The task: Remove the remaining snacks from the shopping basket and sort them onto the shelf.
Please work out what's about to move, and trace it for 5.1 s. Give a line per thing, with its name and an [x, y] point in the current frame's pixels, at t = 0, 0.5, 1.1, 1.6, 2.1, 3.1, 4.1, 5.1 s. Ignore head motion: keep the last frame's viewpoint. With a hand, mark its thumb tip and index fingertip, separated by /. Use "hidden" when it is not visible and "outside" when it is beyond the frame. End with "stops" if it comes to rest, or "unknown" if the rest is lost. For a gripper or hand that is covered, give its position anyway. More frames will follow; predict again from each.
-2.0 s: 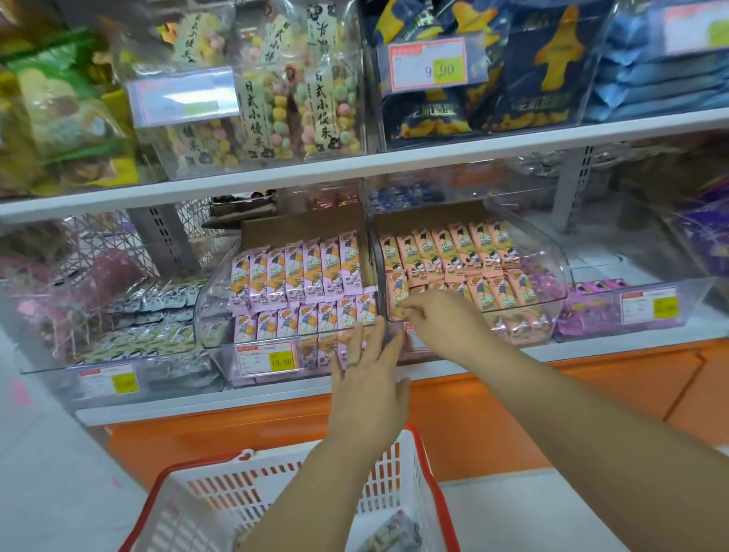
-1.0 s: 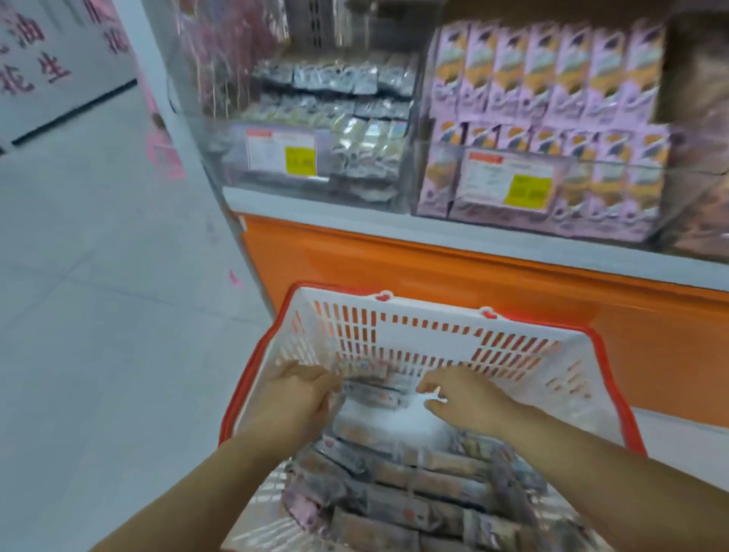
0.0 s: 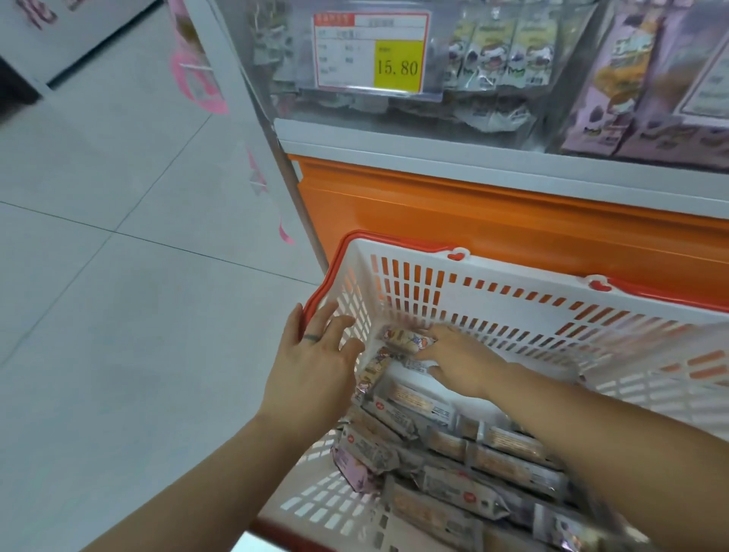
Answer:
silver and yellow snack bar: [407, 339] [393, 302] [586, 9] outside outside outside stops
silver and yellow snack bar: [371, 373] [371, 373] [371, 373] [371, 373] [371, 373] [371, 373] [380, 374] outside
left hand: [335, 387]/[344, 360] [361, 355]/[351, 243] unknown
right hand: [425, 360]/[409, 349] [458, 348]/[433, 339] unknown

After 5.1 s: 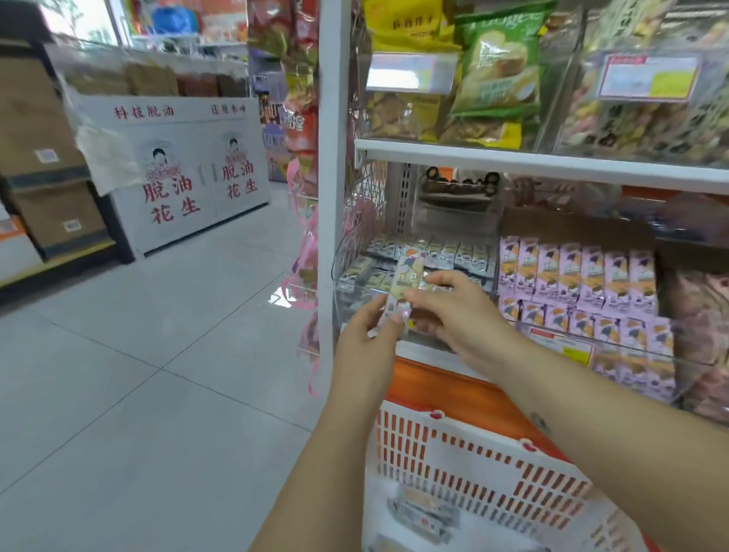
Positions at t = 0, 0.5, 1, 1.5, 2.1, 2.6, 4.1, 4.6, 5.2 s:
silver and yellow snack bar: [404, 282] [366, 276] stops
silver and yellow snack bar: [417, 520] [417, 520] [417, 520] [417, 520] [417, 520] [390, 495] [390, 277] stops
left hand: [407, 302]/[398, 286] [362, 314]/[363, 299] [354, 348]/[360, 335] [336, 481]/[346, 440] [332, 474]/[345, 436] [349, 464]/[355, 444] [380, 315]/[376, 277] [374, 348]/[384, 315] [347, 435]/[362, 423]
right hand: [402, 292]/[417, 281] [368, 272]/[375, 281] [377, 314]/[371, 316] [422, 511]/[417, 499] outside/[428, 546] [422, 499]/[403, 482] [387, 270]/[396, 279] [402, 290]/[395, 280] [439, 518]/[433, 495]

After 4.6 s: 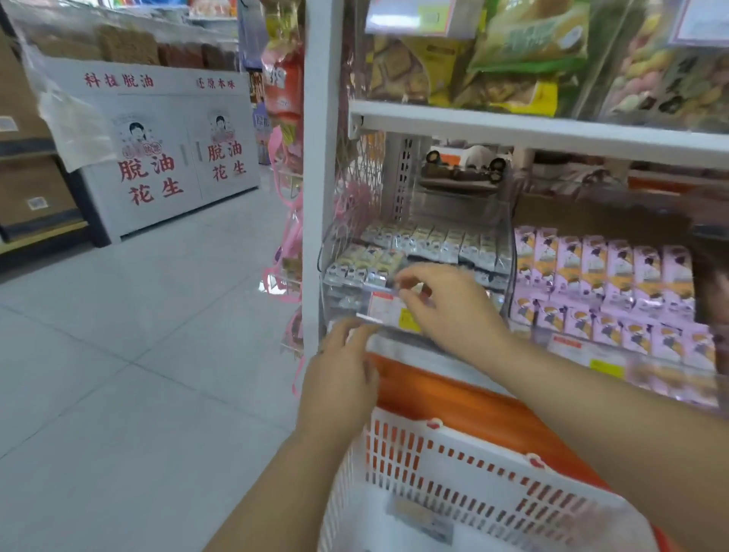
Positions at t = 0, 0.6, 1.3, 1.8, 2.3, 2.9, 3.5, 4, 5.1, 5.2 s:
silver and yellow snack bar: [419, 518] [419, 518] [420, 514] [533, 443] [464, 351] [405, 270] stops
silver and yellow snack bar: hidden hidden outside outside outside outside outside outside [587, 469] [554, 425]
left hand: [365, 354]/[378, 315] [332, 452]/[350, 436] [357, 471]/[369, 446] [510, 470]/[505, 444] [448, 304]/[432, 284] [398, 332]/[393, 299] [407, 387]/[411, 351] [456, 528]/[465, 513] [570, 492]/[567, 451] [526, 414]/[504, 370]
right hand: [401, 286]/[392, 273] [433, 541]/[426, 512] [423, 527]/[426, 515] [531, 422]/[515, 431] [460, 371]/[476, 357] [406, 269]/[416, 282] [437, 359]/[426, 347] outside [598, 458]/[620, 446] [580, 426]/[621, 439]

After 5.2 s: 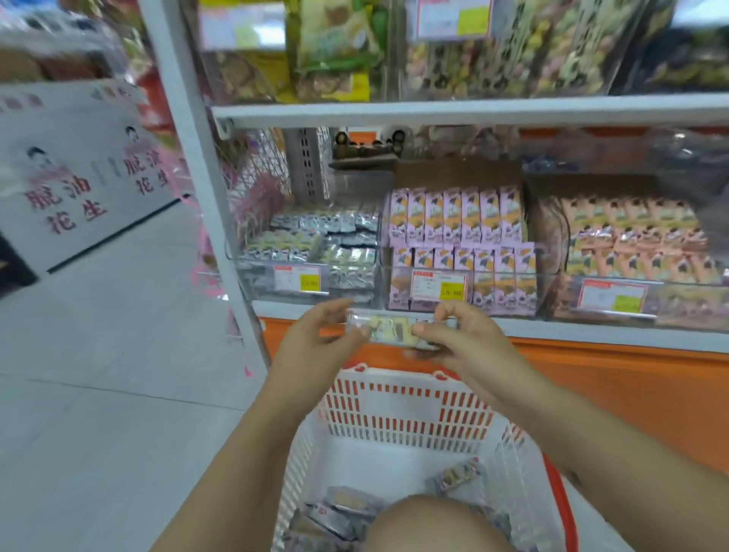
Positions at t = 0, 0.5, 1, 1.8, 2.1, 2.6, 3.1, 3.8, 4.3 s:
silver and yellow snack bar: [393, 329] [310, 242] [328, 221] [332, 240] [323, 248] stops
silver and yellow snack bar: [456, 476] [456, 476] [456, 476] [456, 476] [456, 476] [456, 476] [431, 463] [357, 341] [322, 234]
left hand: [369, 325]/[357, 299] [320, 266]/[306, 252] [320, 226]/[320, 220] [337, 253]/[339, 257] [326, 285]/[339, 274] [291, 421]/[306, 408] [292, 432]/[303, 419] [353, 352]/[357, 319] [317, 246]/[297, 239]
right hand: [401, 323]/[427, 325] [319, 253]/[329, 259] [350, 283]/[358, 248] [351, 294]/[357, 265] [372, 264]/[363, 247] [444, 460]/[438, 447] [448, 479]/[430, 454] [370, 338]/[346, 313] [371, 279]/[372, 239]

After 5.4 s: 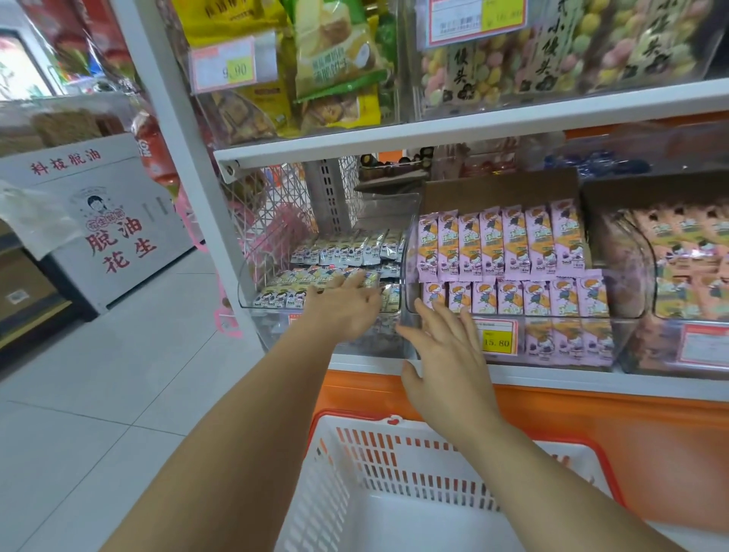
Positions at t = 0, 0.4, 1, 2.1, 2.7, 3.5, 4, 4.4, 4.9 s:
silver and yellow snack bar: [371, 281] [360, 293] stops
silver and yellow snack bar: outside outside outside [333, 425] [336, 378] [373, 272] [386, 282] [387, 276] [380, 294]
left hand: [377, 291]/[381, 285] [337, 389]/[352, 379] [288, 515]/[303, 498] [317, 412]/[348, 431] [311, 386]/[278, 343] [369, 280]/[358, 263] [391, 287]/[382, 278] [392, 294]/[400, 284] [355, 340]/[364, 322]
right hand: [400, 348]/[386, 310] [402, 398]/[382, 383] outside [343, 446]/[326, 421] [355, 372]/[366, 351] [413, 347]/[417, 297] [414, 352]/[409, 320] [418, 364]/[410, 335] [417, 358]/[401, 346]

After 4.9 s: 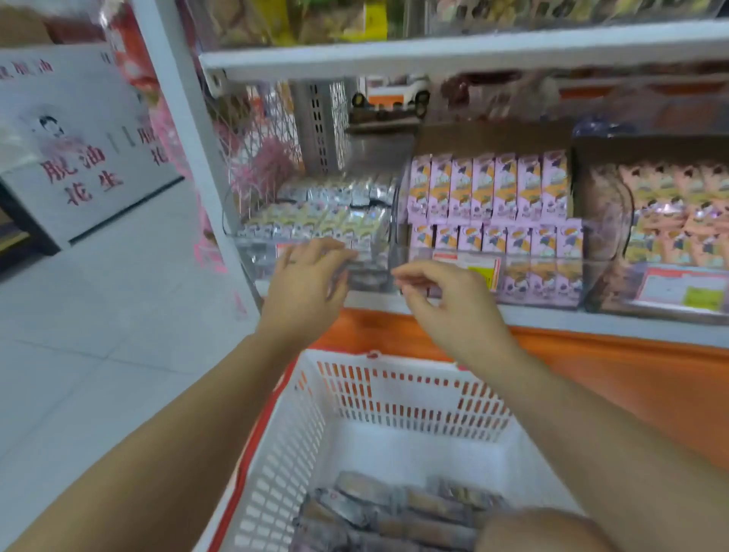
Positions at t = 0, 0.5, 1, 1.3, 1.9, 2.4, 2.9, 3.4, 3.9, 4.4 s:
silver and yellow snack bar: [469, 494] [469, 494] [461, 491] [429, 448] [345, 327] [349, 207] [381, 204] [381, 204] [384, 215] [380, 216]
left hand: [344, 270]/[353, 254] [290, 443]/[301, 419] [291, 423]/[297, 409] [295, 421]/[302, 407] [341, 330]/[331, 330] [328, 214]/[334, 200] [379, 218]/[375, 222] [384, 204]/[378, 195] [394, 218]/[397, 216] [382, 226]/[385, 210]
right hand: [404, 286]/[389, 275] [470, 486]/[472, 496] [472, 507]/[471, 499] [452, 461]/[430, 448] [371, 340]/[354, 345] [396, 262]/[394, 225] [389, 262]/[387, 227] stops

